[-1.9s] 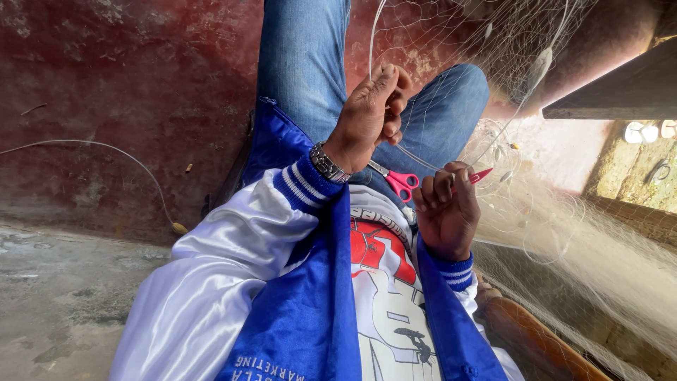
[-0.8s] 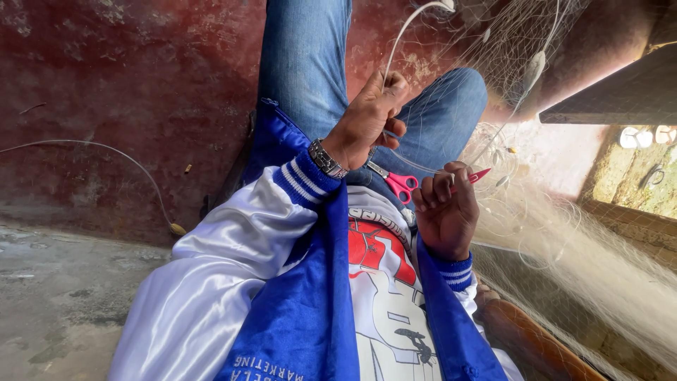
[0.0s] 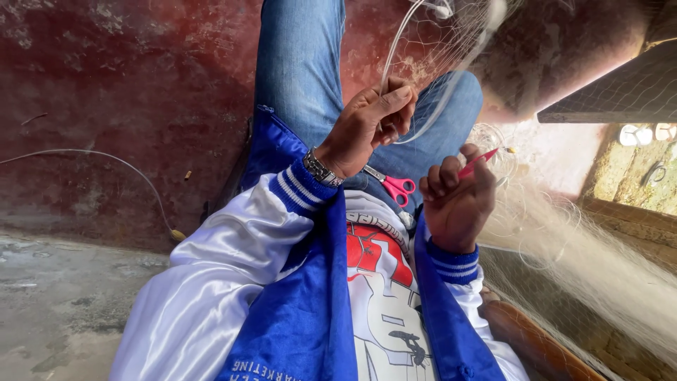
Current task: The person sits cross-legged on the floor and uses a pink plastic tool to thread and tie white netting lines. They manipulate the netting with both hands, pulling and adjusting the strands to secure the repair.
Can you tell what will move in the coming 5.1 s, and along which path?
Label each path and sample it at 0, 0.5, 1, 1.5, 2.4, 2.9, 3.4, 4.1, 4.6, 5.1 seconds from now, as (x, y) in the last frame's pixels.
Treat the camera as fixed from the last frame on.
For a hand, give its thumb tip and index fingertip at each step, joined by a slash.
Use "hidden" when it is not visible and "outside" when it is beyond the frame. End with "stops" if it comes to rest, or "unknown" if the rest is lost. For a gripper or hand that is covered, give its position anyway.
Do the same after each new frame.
pink plastic netting needle: (472, 166) (453, 120) (443, 110) (439, 130) (417, 114) (424, 126) (553, 191) (478, 154) (503, 162) (441, 121)
fishing net with white float line: (428, 69) (423, 57) (419, 55) (423, 55) (411, 50) (414, 53) (406, 56) (407, 59) (406, 58) (422, 66)
left hand: (408, 89)/(413, 97) (410, 96)/(414, 109) (410, 98)/(414, 109) (426, 123)/(412, 117) (404, 81)/(406, 103) (416, 101)/(409, 111) (408, 106)/(393, 105) (414, 115)/(396, 104) (412, 111)/(386, 107) (407, 114)/(389, 102)
right hand: (481, 163)/(465, 149) (442, 110)/(445, 106) (443, 113)/(451, 111) (437, 127)/(443, 124) (420, 121)/(417, 116) (415, 125)/(419, 111) (553, 190)/(542, 176) (450, 151)/(441, 152) (475, 157)/(463, 154) (458, 105)/(408, 96)

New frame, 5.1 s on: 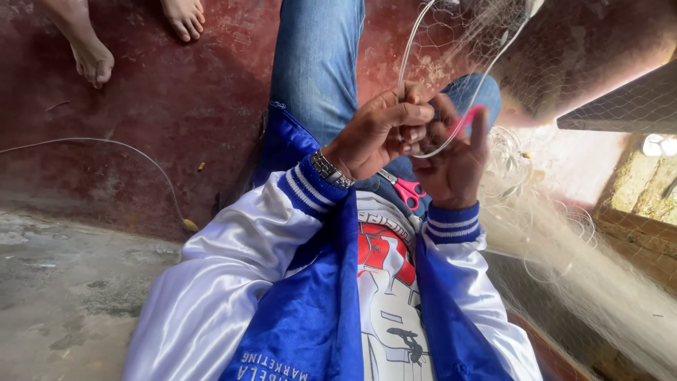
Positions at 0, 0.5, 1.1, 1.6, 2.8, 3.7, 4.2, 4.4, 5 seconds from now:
pink plastic netting needle: (462, 125) (480, 155) (462, 159) (458, 158) (454, 156) (477, 88) (447, 104) (427, 137) (441, 148)
fishing net with white float line: (446, 69) (454, 83) (458, 82) (456, 79) (452, 70) (440, 58) (447, 58) (447, 55) (434, 52)
left hand: (429, 117)/(412, 105) (407, 82)/(390, 88) (415, 90)/(396, 85) (415, 92)/(399, 85) (401, 73)/(413, 86) (408, 78)/(415, 89) (419, 91)/(427, 96) (419, 87)/(424, 100) (395, 68)/(406, 81)
right hand: (481, 109)/(429, 98) (473, 147)/(465, 151) (458, 146)/(451, 149) (453, 146)/(445, 149) (446, 144)/(438, 146) (493, 95)/(489, 84) (456, 110)/(455, 89) (421, 135)/(405, 135) (449, 142)/(440, 139)

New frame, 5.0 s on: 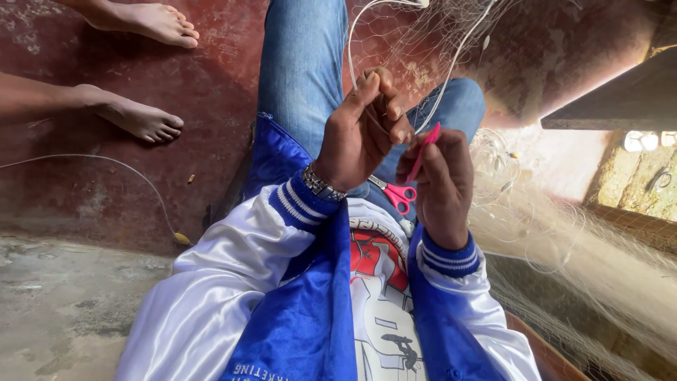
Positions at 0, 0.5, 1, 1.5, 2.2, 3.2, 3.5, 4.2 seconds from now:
pink plastic netting needle: (423, 153) (419, 128) (439, 158) (479, 217) (515, 145) (538, 152) (537, 177) (444, 130)
left hand: (374, 77)/(385, 90) (380, 82)/(393, 91) (396, 95)/(406, 106) (382, 84)/(390, 96) (379, 84)/(384, 100) (396, 111)/(388, 101) (433, 140)/(423, 117) (418, 115)/(416, 118)
right hand: (430, 147)/(422, 144) (424, 134)/(420, 130) (421, 184)/(424, 155) (474, 222)/(467, 195) (548, 140)/(519, 137) (573, 145)/(572, 134) (567, 170)/(570, 162) (438, 131)/(444, 114)

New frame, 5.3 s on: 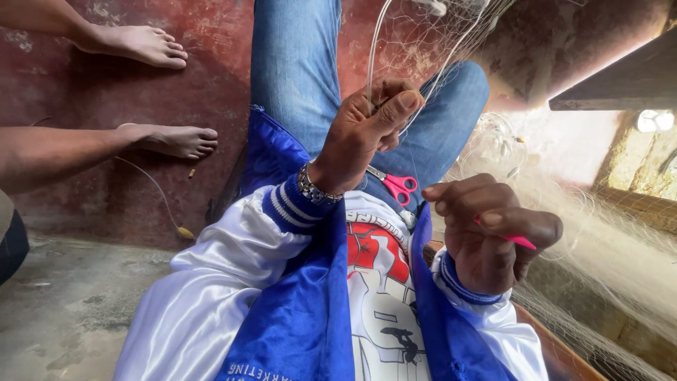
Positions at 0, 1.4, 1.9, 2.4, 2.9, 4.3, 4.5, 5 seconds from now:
pink plastic netting needle: (510, 235) (415, 132) (410, 134) (406, 135) (409, 142) (381, 145) (372, 158) (353, 192)
pink-handled scissors: (394, 182) (394, 182) (426, 171) (466, 156) (455, 126) hidden hidden hidden
fishing net with white float line: (415, 58) (415, 52) (416, 54) (416, 58) (419, 60) (417, 43) (420, 62) (410, 96)
left hand: (411, 98)/(417, 105) (403, 103)/(405, 92) (399, 105)/(402, 96) (396, 105)/(397, 96) (403, 112)/(404, 103) (387, 121)/(375, 103) (381, 130)/(370, 117) (359, 158)/(350, 151)
right hand: (505, 240)/(495, 226) (388, 154)/(400, 152) (382, 182)/(388, 173) (447, 152)/(443, 143) (432, 125)/(435, 114) (380, 183)/(382, 170) (378, 187)/(383, 177) (375, 187)/(378, 181)

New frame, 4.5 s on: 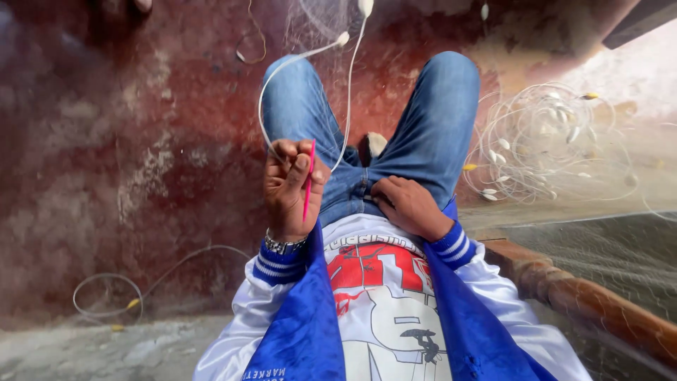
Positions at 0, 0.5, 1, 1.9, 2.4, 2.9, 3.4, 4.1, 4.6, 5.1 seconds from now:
pink plastic netting needle: (309, 180) (292, 208) (288, 211) (297, 209) (322, 192) (315, 187) (325, 169) (307, 169) (313, 169) (294, 170)
fishing net with white float line: (309, 104) (292, 131) (291, 129) (309, 149) (338, 121) (318, 125) (318, 113) (306, 121) (313, 110) (282, 94)
left hand: (305, 158)/(293, 153) (282, 183)/(272, 181) (278, 182)/(271, 179) (286, 179)/(291, 170) (316, 164)/(317, 159) (308, 158)/(312, 152) (323, 140)/(324, 137) (302, 140)/(306, 133) (306, 140)/(316, 131) (262, 142)/(274, 132)
right hand: (376, 202)/(376, 192) (371, 202)/(370, 196) (393, 204)/(392, 192) (465, 321)/(436, 306) outside (373, 226)/(367, 233) (431, 166)/(437, 162) (447, 169)/(468, 158) (401, 185)/(404, 180) (384, 185)/(384, 172)

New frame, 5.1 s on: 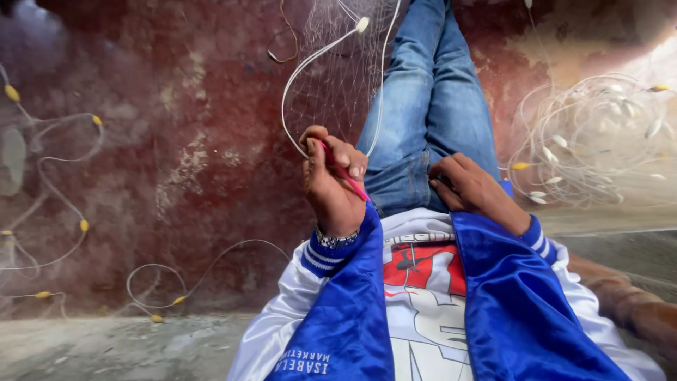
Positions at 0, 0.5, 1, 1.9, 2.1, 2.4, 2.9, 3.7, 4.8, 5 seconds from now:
pink plastic netting needle: (343, 170) (360, 184) (398, 193) (492, 190) (503, 198) (502, 210) (507, 212) (493, 210) (492, 199) (495, 197)
pink-handled scissors: (446, 181) (435, 176) (474, 171) stops
fishing net with white float line: (333, 90) (358, 101) (388, 111) (411, 134) (418, 138) (426, 142) (431, 152) (409, 146) (413, 144) (414, 144)
left hand: (311, 141)/(323, 131) (329, 155)/(335, 151) (365, 160)/(377, 160) (357, 170)/(371, 166) (363, 170)/(376, 168) (364, 167)/(375, 165) (379, 181)/(390, 176) (342, 174)/(354, 174) (343, 175)/(351, 182) (377, 193)/(361, 189)
right hand: (432, 187)/(433, 173) (434, 178)/(438, 161) (389, 211)/(400, 188) (480, 188)/(466, 188) (491, 196)/(478, 201) (485, 211)/(468, 217) (485, 220)/(466, 217) (469, 216)/(449, 209) (470, 207)/(450, 199) (474, 203)/(452, 195)

